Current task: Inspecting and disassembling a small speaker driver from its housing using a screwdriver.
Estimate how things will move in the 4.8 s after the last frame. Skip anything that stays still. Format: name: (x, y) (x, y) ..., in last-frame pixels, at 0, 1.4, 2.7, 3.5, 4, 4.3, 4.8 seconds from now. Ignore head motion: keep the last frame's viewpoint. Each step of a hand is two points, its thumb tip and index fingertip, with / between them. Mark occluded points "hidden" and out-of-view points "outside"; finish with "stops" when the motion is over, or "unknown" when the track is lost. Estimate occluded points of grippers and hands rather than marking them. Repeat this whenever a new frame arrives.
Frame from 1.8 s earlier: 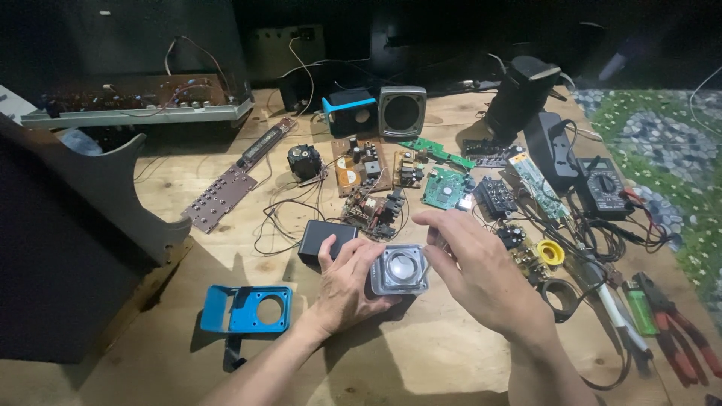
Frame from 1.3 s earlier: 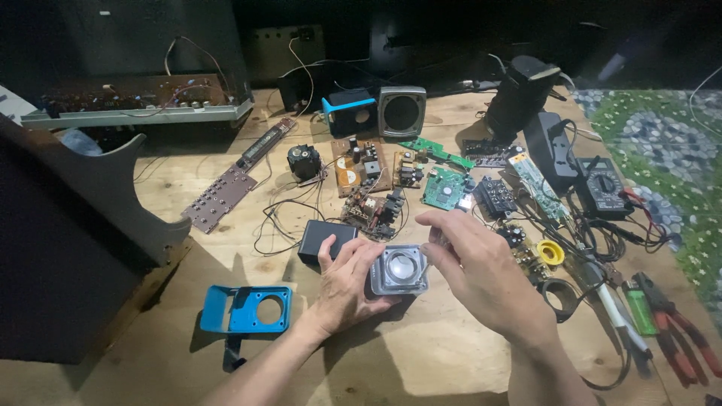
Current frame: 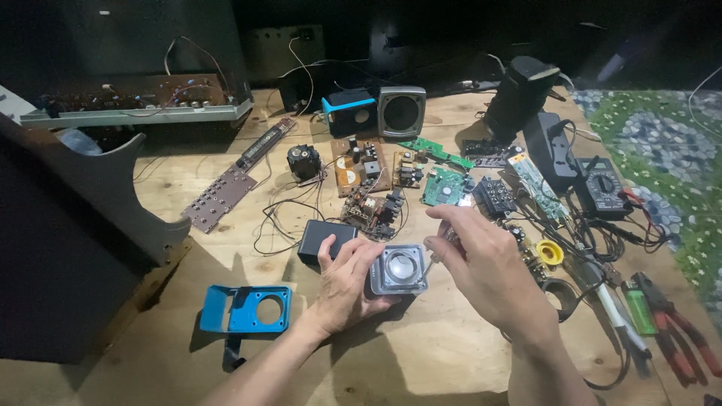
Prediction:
small screwdriver: (435, 253) (427, 243) (406, 264) (404, 267) (391, 274) hidden hidden
clear plastic speaker cover: (399, 270) (398, 270) (399, 270) (397, 270) (388, 275) (389, 280) (384, 276)
right hand: (430, 243)/(428, 214) (437, 242)/(432, 223) (417, 255)/(400, 244) (410, 255)/(415, 250) (385, 251)/(388, 262) (383, 234)/(401, 275) (409, 214)/(383, 242)

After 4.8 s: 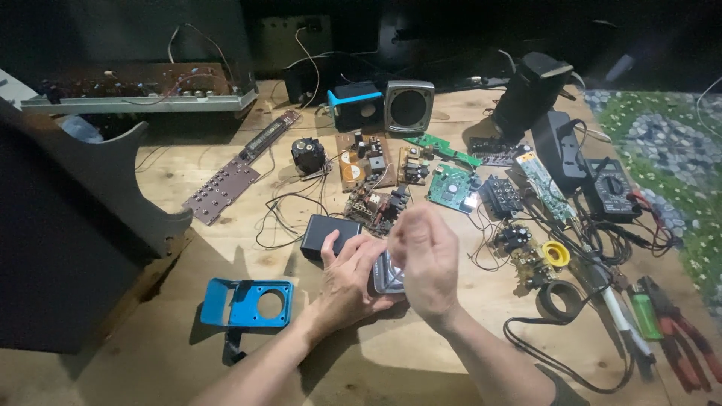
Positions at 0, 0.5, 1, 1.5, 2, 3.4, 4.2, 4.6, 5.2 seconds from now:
right hand: (418, 212)/(390, 240) (378, 214)/(373, 222) (376, 233)/(367, 278) (373, 233)/(386, 234) (388, 251)/(390, 238) (392, 252)/(378, 231) (396, 244)/(387, 218) (379, 248)/(380, 235) (373, 249)/(387, 243)

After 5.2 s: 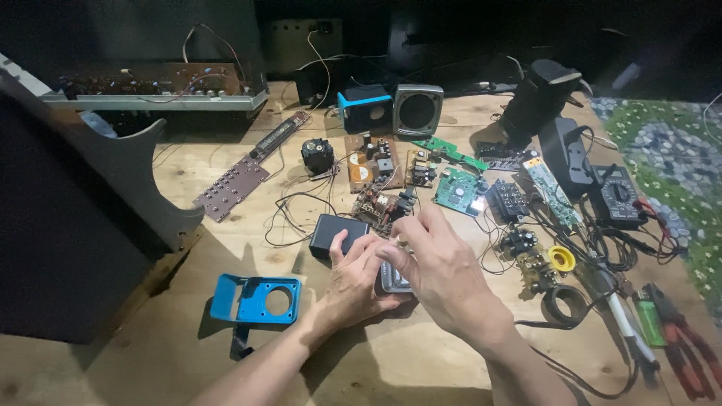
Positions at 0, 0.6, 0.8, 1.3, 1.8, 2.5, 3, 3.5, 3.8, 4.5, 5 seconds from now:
right hand: (385, 248)/(398, 243) (402, 246)/(394, 231) (407, 243)/(400, 227) (412, 244)/(407, 227) (410, 244)/(406, 228) (412, 245)/(406, 228) (413, 245)/(407, 229) (411, 253)/(399, 228) (396, 249)/(392, 226) (400, 253)/(389, 230) (402, 249)/(399, 227)

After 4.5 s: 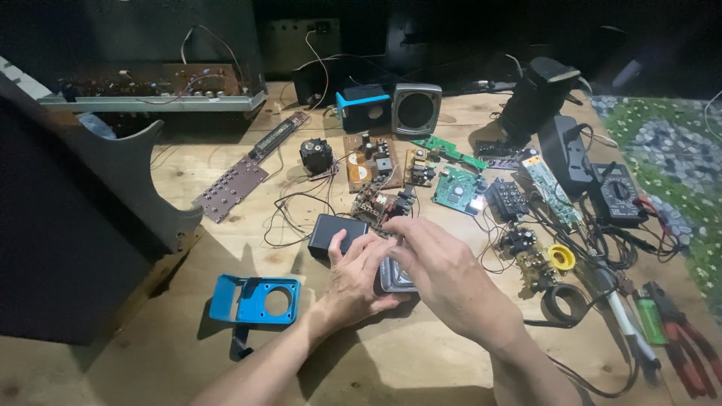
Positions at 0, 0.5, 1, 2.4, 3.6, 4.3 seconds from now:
small screwdriver: (407, 254) (407, 254) (466, 232) (449, 226) (461, 219) (478, 319)
clear plastic speaker cover: (396, 274) (400, 271) (409, 267) stops
right hand: (398, 252)/(387, 229) (399, 249)/(396, 226) (466, 210)/(464, 192) (445, 210)/(441, 190) (456, 224)/(446, 213) (438, 264)/(438, 245)

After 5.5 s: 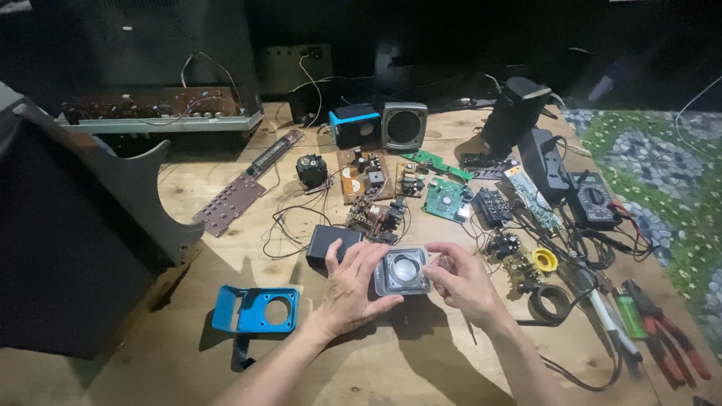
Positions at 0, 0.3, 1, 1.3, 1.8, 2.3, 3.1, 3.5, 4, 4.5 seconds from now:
small screwdriver: (467, 319) (467, 319) (468, 324) (469, 326) (478, 331) hidden hidden hidden hidden (487, 324)
clear plastic speaker cover: (402, 272) (402, 272) (400, 276) (399, 277) (400, 278) (397, 276) (382, 331) (355, 344) stops
black speaker housing: (399, 294) (400, 294) (404, 284) (404, 284) (404, 284) (404, 284) (404, 284) (404, 284) (407, 278) (408, 279)
blue plastic speaker shell: (256, 310) (256, 310) (256, 310) (256, 310) (256, 310) (256, 310) (256, 310) (248, 339) stops
left hand: (403, 300)/(388, 248) (403, 301)/(388, 247) (399, 303)/(388, 250) (394, 291)/(385, 251) (390, 284)/(384, 253) (392, 282)/(388, 261) (373, 350)/(367, 340) (356, 383)/(353, 351) (398, 297)/(389, 254) (403, 301)/(391, 250)
right hand: (427, 270)/(427, 249) (426, 269)/(427, 250) (423, 272)/(416, 269) (419, 274)/(419, 276) (417, 279)/(419, 281) (415, 286)/(414, 287) (428, 269)/(423, 268) (424, 272)/(422, 268) (426, 269)/(424, 261) (437, 260)/(431, 257)

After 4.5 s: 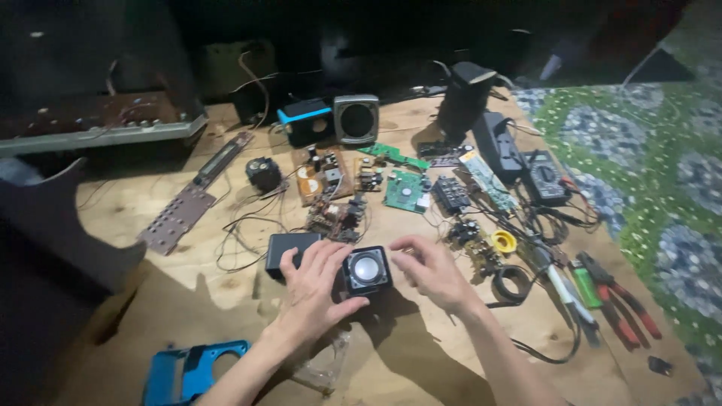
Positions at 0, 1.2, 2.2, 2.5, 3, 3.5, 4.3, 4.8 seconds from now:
small screwdriver: (449, 315) (435, 319) (430, 320) (429, 320) hidden hidden hidden (406, 273)
small speaker driver: (365, 268) (364, 267) (364, 268) (365, 269) (369, 275) (370, 278) (353, 315) (353, 315)
black speaker housing: (368, 277) (365, 274) (363, 275) (362, 271) (359, 271) (358, 275) (354, 268) (356, 268)
left hand: (366, 300)/(348, 250) (368, 297)/(346, 254) (361, 288)/(343, 257) (362, 287)/(343, 258) (364, 290)/(345, 265) (361, 302)/(347, 250) (346, 298)/(339, 249) (349, 291)/(342, 246)
right hand: (395, 255)/(389, 252) (385, 264)/(378, 259) (382, 268)/(380, 262) (381, 265)/(378, 262) (371, 277)/(373, 260) (372, 274)/(374, 263) (369, 323)/(366, 315) (434, 247)/(410, 260)

